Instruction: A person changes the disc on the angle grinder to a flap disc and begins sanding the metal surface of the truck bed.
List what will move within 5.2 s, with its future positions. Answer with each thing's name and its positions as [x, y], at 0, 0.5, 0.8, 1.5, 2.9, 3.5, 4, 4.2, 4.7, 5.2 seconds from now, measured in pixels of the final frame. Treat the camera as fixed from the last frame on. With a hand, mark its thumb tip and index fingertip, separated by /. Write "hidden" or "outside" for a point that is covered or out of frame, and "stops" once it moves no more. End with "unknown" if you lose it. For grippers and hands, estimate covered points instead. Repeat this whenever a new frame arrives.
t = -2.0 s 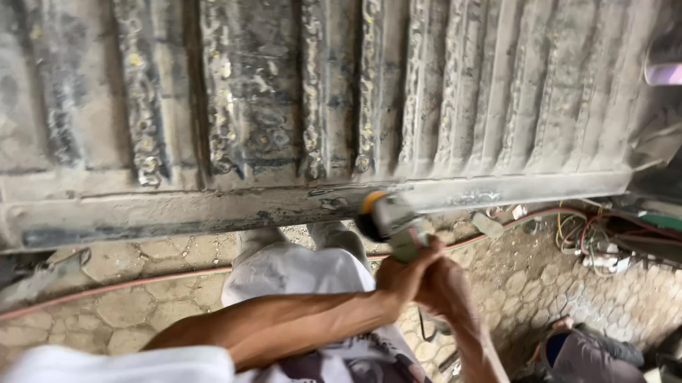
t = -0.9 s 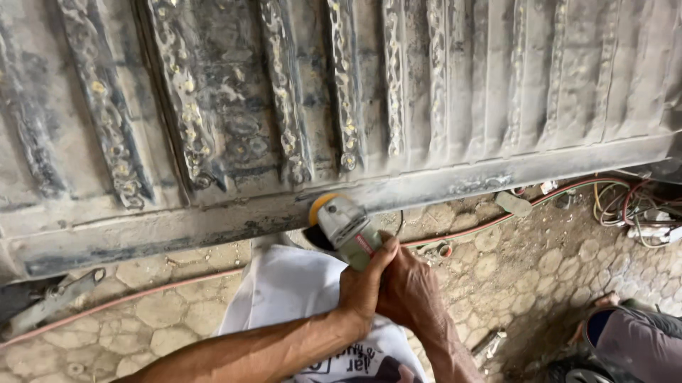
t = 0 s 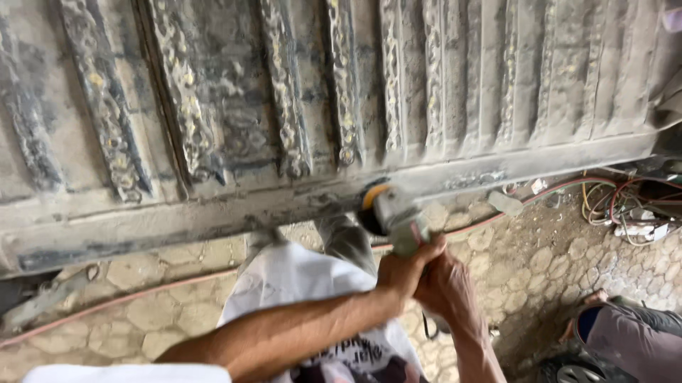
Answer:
green and silver angle grinder: [406, 229] [383, 235] [373, 235] [359, 231] [366, 225] [359, 236] [360, 226] [352, 228] [340, 230] [339, 227]
left hand: [442, 240]/[430, 258] [433, 245]/[407, 260] [406, 247]/[403, 260] [387, 250]/[384, 258] [393, 245]/[379, 255] [378, 255]/[378, 270] [380, 246]/[374, 262] [372, 244]/[374, 261] [354, 244]/[359, 262] [353, 240]/[358, 258]
right hand: [416, 265]/[428, 251] [386, 273]/[403, 268] [375, 283]/[394, 245] [359, 273]/[375, 257] [374, 278]/[394, 268] [370, 284]/[388, 264] [374, 268]/[387, 251] [360, 283]/[382, 260] [347, 284]/[369, 260] [353, 275]/[371, 253]

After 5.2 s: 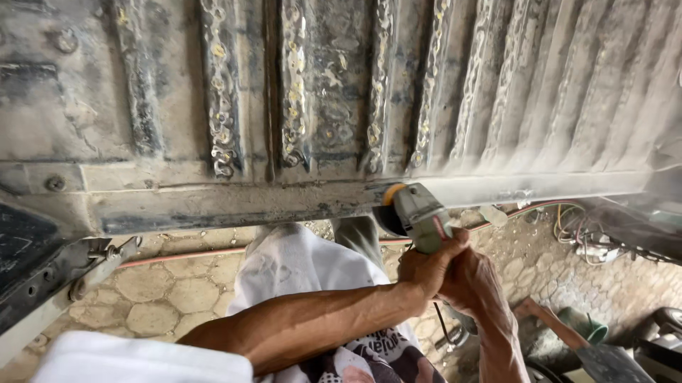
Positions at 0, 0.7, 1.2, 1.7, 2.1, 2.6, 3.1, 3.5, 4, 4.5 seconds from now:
green and silver angle grinder: [427, 223] [428, 222] [424, 226] [430, 241] [421, 249] [393, 261] [465, 240] [445, 235] [378, 233] [339, 235]
left hand: [466, 238]/[447, 253] [472, 227]/[452, 248] [470, 233]/[461, 243] [479, 263]/[467, 262] [467, 267]/[457, 261] [440, 280]/[425, 274] [512, 266]/[480, 267] [488, 252]/[472, 252] [425, 259]/[405, 257] [391, 250]/[367, 257]
right hand: [430, 268]/[448, 250] [444, 265]/[455, 254] [441, 248]/[446, 253] [441, 284]/[451, 266] [457, 279]/[472, 265] [402, 300]/[416, 259] [455, 283]/[475, 270] [444, 278]/[449, 276] [381, 282]/[394, 280] [347, 280]/[369, 267]

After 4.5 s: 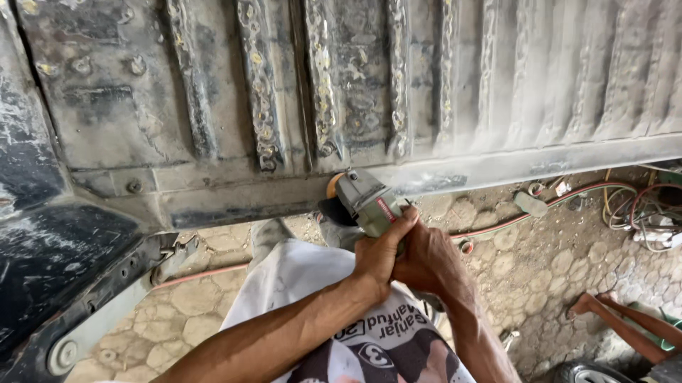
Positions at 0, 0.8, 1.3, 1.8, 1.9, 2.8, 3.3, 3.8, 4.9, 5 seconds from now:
green and silver angle grinder: [375, 209] [312, 218] [309, 216] [418, 196] [417, 197] [358, 207] [395, 205] [379, 210] [393, 210] [401, 210]
left hand: [426, 208]/[404, 227] [354, 220]/[352, 229] [350, 215]/[351, 229] [455, 207]/[448, 219] [454, 205]/[447, 218] [403, 211]/[394, 225] [443, 210]/[426, 221] [424, 217]/[414, 223] [438, 215]/[428, 218] [447, 216]/[438, 219]
right hand: [388, 249]/[407, 238] [330, 273]/[348, 238] [329, 270]/[346, 234] [427, 246]/[442, 224] [424, 249]/[442, 223] [367, 263]/[391, 240] [414, 248]/[425, 240] [391, 261]/[407, 240] [403, 249]/[423, 237] [416, 250]/[434, 237]

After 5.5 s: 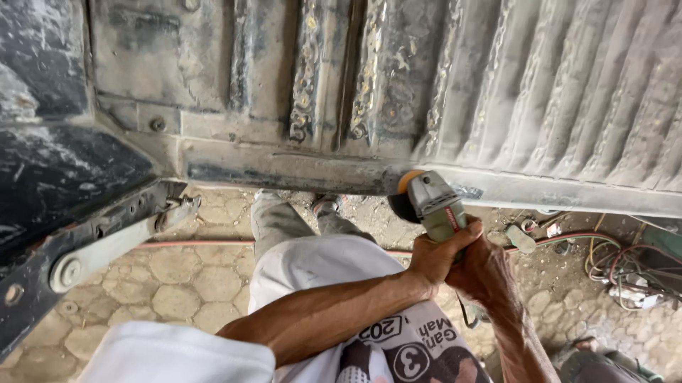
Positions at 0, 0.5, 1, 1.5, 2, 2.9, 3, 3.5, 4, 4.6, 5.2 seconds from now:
green and silver angle grinder: [441, 213] [428, 208] [443, 211] [438, 212] [457, 219] [460, 222] [443, 220] [446, 223] [440, 221] [394, 220] [381, 221]
left hand: [489, 229]/[472, 232] [477, 226]/[459, 226] [495, 231]/[473, 230] [477, 233]/[467, 229] [495, 241]/[483, 239] [508, 248]/[480, 244] [491, 245]/[465, 244] [496, 244]/[473, 242] [485, 242]/[469, 241] [443, 237]/[428, 236] [402, 229]/[390, 227]
right hand: [445, 249]/[461, 245] [433, 240]/[444, 243] [441, 248]/[455, 232] [444, 253]/[456, 227] [455, 255]/[467, 243] [453, 265]/[470, 260] [440, 258]/[456, 256] [454, 258]/[460, 257] [439, 259]/[448, 257] [408, 258]/[419, 254] [384, 270]/[396, 263]

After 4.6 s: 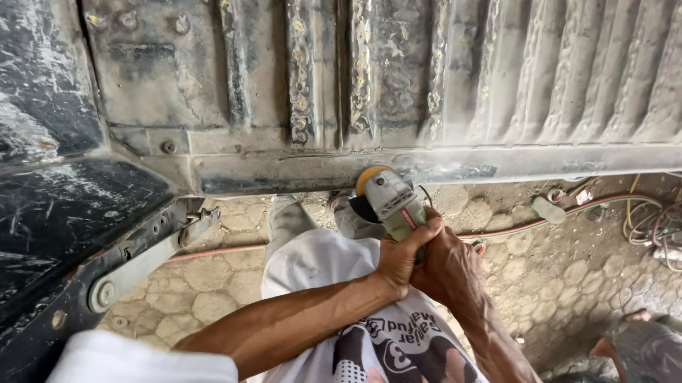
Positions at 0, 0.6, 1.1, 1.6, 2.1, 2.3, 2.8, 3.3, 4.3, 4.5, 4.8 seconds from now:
green and silver angle grinder: [401, 212] [387, 214] [364, 213] [380, 206] [364, 200] [365, 199] [367, 203] [374, 203] [367, 199] [359, 202] [352, 206]
left hand: [451, 223]/[437, 223] [408, 220]/[398, 219] [406, 219]/[400, 228] [415, 215]/[413, 226] [398, 197]/[405, 215] [396, 197]/[404, 217] [404, 206]/[406, 220] [404, 221]/[405, 223] [395, 215]/[385, 220] [393, 222]/[389, 220] [383, 218]/[381, 218]
right hand: [418, 247]/[430, 242] [397, 262]/[409, 254] [376, 267]/[397, 248] [379, 267]/[413, 247] [374, 262]/[407, 219] [377, 257]/[407, 218] [376, 266]/[403, 239] [388, 241]/[396, 237] [374, 248]/[392, 238] [374, 242]/[382, 230] [360, 243]/[374, 214]

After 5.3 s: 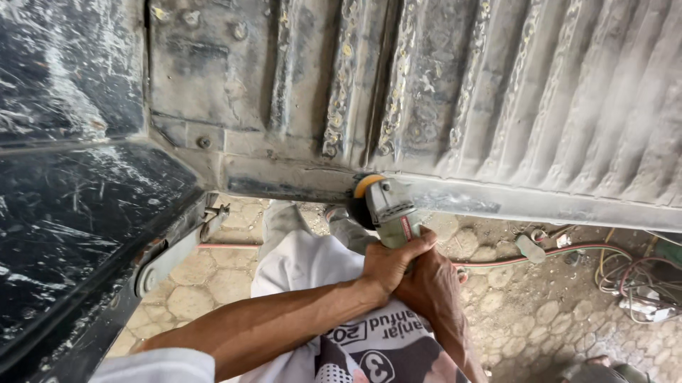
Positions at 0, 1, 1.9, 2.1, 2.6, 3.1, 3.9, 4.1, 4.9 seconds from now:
green and silver angle grinder: [396, 221] [421, 226] [424, 223] [436, 232] [411, 232] [418, 231] [350, 229] [306, 220] [275, 207]
left hand: [431, 240]/[422, 240] [456, 248]/[448, 242] [461, 246]/[454, 239] [473, 253]/[464, 248] [449, 248]/[444, 241] [459, 244]/[452, 244] [385, 239]/[381, 235] [347, 226]/[346, 225] [313, 200]/[321, 209]
right hand: [400, 253]/[410, 239] [421, 262]/[434, 244] [425, 262]/[441, 235] [444, 270]/[454, 245] [420, 264]/[429, 237] [435, 272]/[444, 234] [365, 274]/[374, 228] [331, 263]/[338, 226] [302, 264]/[313, 213]

